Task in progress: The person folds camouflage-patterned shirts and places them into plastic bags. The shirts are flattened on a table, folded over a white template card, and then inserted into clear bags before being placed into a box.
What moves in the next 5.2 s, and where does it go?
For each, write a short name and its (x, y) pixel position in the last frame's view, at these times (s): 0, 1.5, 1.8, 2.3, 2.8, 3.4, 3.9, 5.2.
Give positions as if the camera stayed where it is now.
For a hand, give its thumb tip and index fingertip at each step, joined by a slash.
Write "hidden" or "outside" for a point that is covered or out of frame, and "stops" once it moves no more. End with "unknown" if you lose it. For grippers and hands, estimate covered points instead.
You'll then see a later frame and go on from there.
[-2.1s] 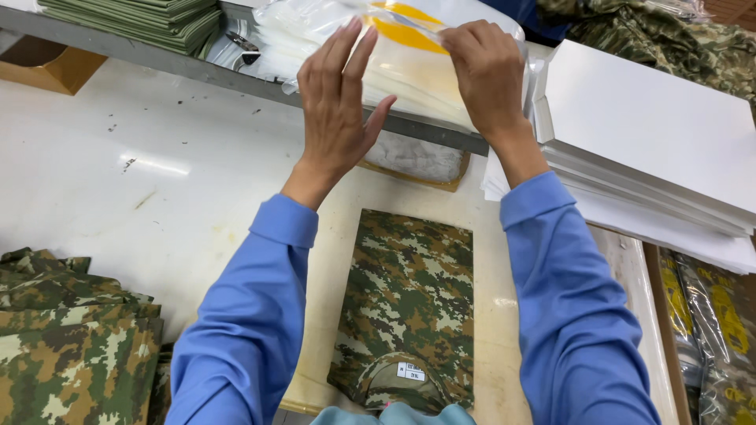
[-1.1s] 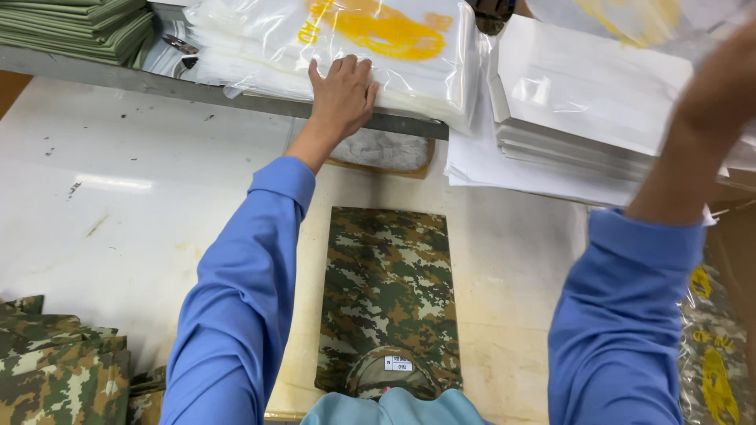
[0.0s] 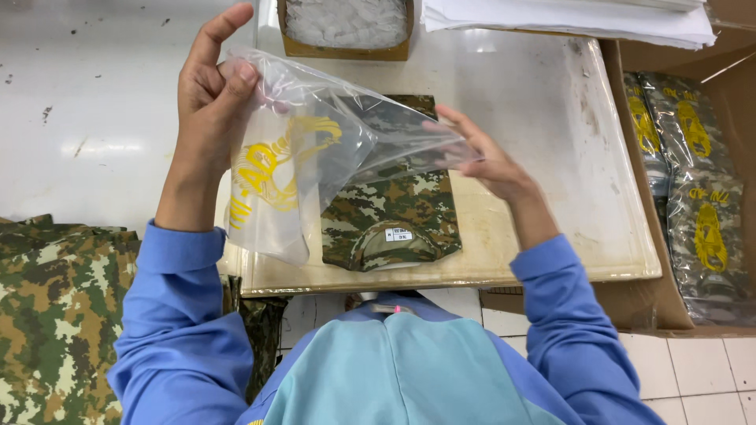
clear plastic bag with yellow emblem: (319, 148) (459, 184) (458, 179) (447, 183) (424, 49) (393, 139) (405, 72) (403, 51)
left hand: (256, 76)/(252, 19) (416, 160)/(416, 133) (413, 168)/(404, 147) (379, 153)/(386, 147) (258, 43)/(268, 55) (329, 248)/(331, 237) (305, 45)/(309, 38) (333, 96)/(358, 69)
right hand: (459, 174)/(437, 118) (425, 169)/(429, 157) (437, 168)/(433, 165) (449, 164)/(440, 147) (604, 27)/(618, 42) (459, 242)/(451, 231) (517, 31)/(506, 43) (455, 129)/(444, 114)

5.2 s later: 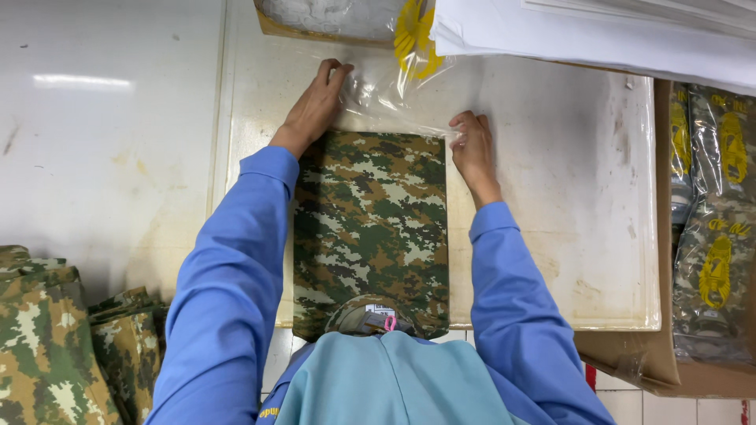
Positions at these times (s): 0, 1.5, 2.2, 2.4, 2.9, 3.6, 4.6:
folded camouflage shirt: (372, 230) (347, 240) (364, 238) (366, 240) (362, 243) (377, 230) (377, 226)
clear plastic bag with yellow emblem: (411, 53) (403, 68) (395, 69) (397, 71) (386, 73) (381, 78) (376, 223)
left hand: (318, 105)/(350, 74) (302, 154)/(305, 144) (303, 150)/(300, 155) (305, 162)/(305, 162) (295, 166)/(296, 164) (320, 167)/(308, 163) (314, 340)/(303, 334)
right hand: (464, 152)/(453, 134) (303, 122)/(306, 124) (330, 172)/(317, 156) (340, 166)/(332, 159) (331, 184)/(315, 156) (444, 155)/(458, 150) (452, 324)/(449, 311)

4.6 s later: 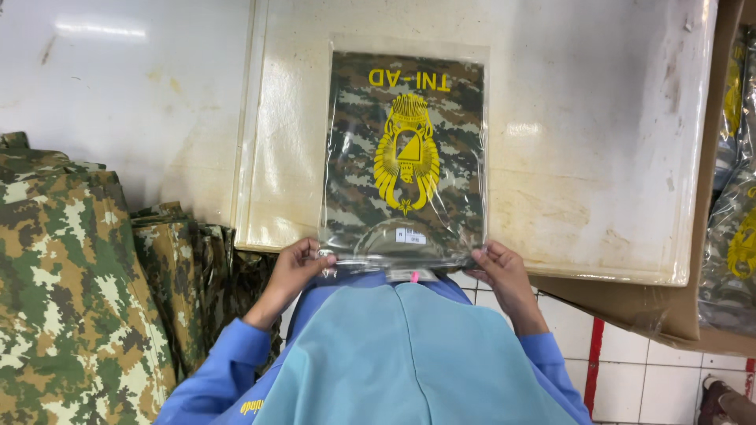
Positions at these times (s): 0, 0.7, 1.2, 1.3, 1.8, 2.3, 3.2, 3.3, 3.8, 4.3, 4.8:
folded camouflage shirt: (405, 159) (425, 120) (410, 118) (420, 117) (424, 118) (435, 116) (469, 136) (484, 146) outside outside outside
clear plastic bag with yellow emblem: (406, 153) (426, 118) (410, 116) (421, 115) (424, 115) (435, 116) (469, 136) (484, 146) outside outside outside
left hand: (338, 265)/(328, 260) (357, 213)/(356, 208) (415, 146)/(417, 100) (424, 143)/(428, 101) (431, 144)/(432, 104) (449, 144)/(441, 103) (468, 275)/(459, 257) (495, 281)/(486, 268) outside outside (755, 369)/(740, 365)
right hand: (475, 259)/(473, 249) (477, 220)/(499, 203) (486, 212)/(481, 207) (493, 220)/(491, 211) (470, 201)/(464, 200) (554, 198)/(540, 187) (499, 224)/(506, 210) (531, 230)/(528, 222) outside unknown

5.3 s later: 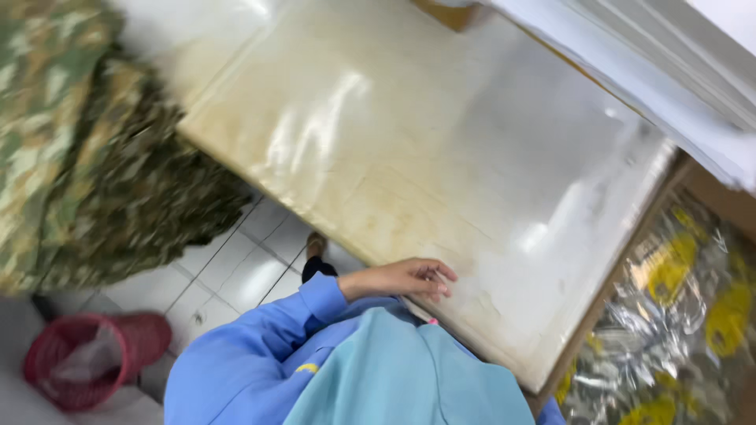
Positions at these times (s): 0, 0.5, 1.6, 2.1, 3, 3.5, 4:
camouflage shirt: (47, 118) outside (151, 8) (112, 107) (391, 208) (499, 52) (335, 106)
left hand: (442, 297)/(454, 285) (85, 125)/(46, 107) (174, 102)/(166, 49) (211, 172)/(237, 175) (304, 66)/(310, 71) outside (117, 80)/(160, 65)
right hand: (505, 297)/(508, 278) (526, 211)/(534, 199) outside outside (654, 315)/(649, 312) unknown

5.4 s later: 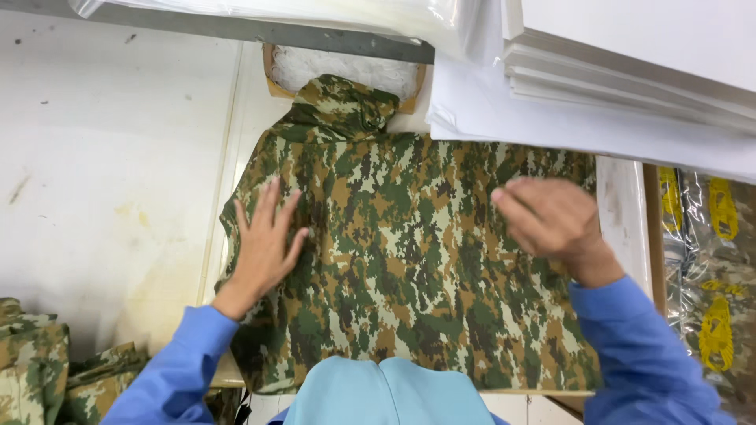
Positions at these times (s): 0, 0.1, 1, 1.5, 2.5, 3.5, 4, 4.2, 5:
camouflage shirt: (408, 260) (408, 260) (408, 260) (408, 260) (408, 260) (423, 278) (450, 242) (448, 248) (452, 251)
white template card: hidden hidden (445, 130) (358, 257) (334, 256) (332, 245) (356, 215) (319, 212) (248, 255)
left hand: (307, 233)/(298, 193) (356, 291)/(359, 253) (386, 374)/(389, 345) (259, 356)/(253, 327) (212, 358)/(196, 346) outside (271, 274)/(276, 255) (244, 347)/(195, 340) (393, 292)/(387, 284)
right hand: (508, 206)/(500, 198) (578, 96)/(576, 62) (494, 309)/(468, 295) (295, 246)/(286, 211) (277, 212)/(259, 195) (408, 308)/(383, 281) (425, 287)/(410, 284) (402, 309)/(411, 279) (559, 359)/(558, 339)

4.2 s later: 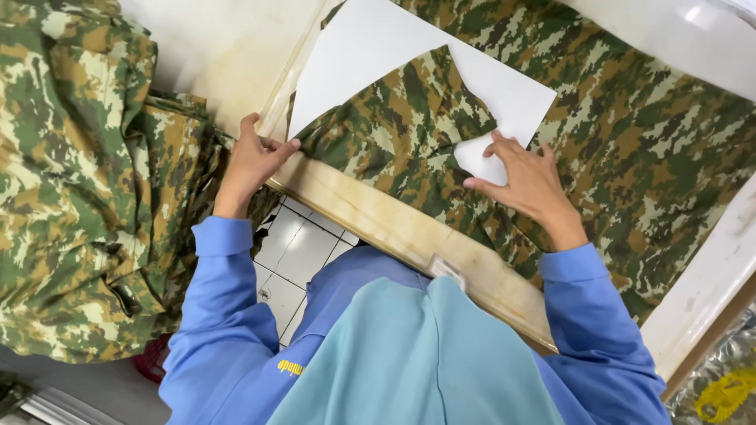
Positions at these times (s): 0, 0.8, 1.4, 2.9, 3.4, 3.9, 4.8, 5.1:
camouflage shirt: (549, 148) (533, 168) (537, 148) (502, 170) (489, 174) (499, 173) (472, 158) (478, 159)
white template card: (419, 59) (331, 76) stops
left hand: (299, 148)/(256, 121) (458, 173)/(457, 162) (456, 161)/(459, 155) (335, 156)/(356, 170) (480, 180)/(496, 169) (345, 180)/(357, 169) outside (337, 136)/(338, 105)
right hand: (466, 186)/(487, 166) (578, 318)/(592, 300) (692, 273)/(690, 290) (697, 260)/(690, 255) (674, 284)/(681, 267) (421, 190)/(409, 172) (345, 113)/(346, 103) (350, 111)/(345, 91)

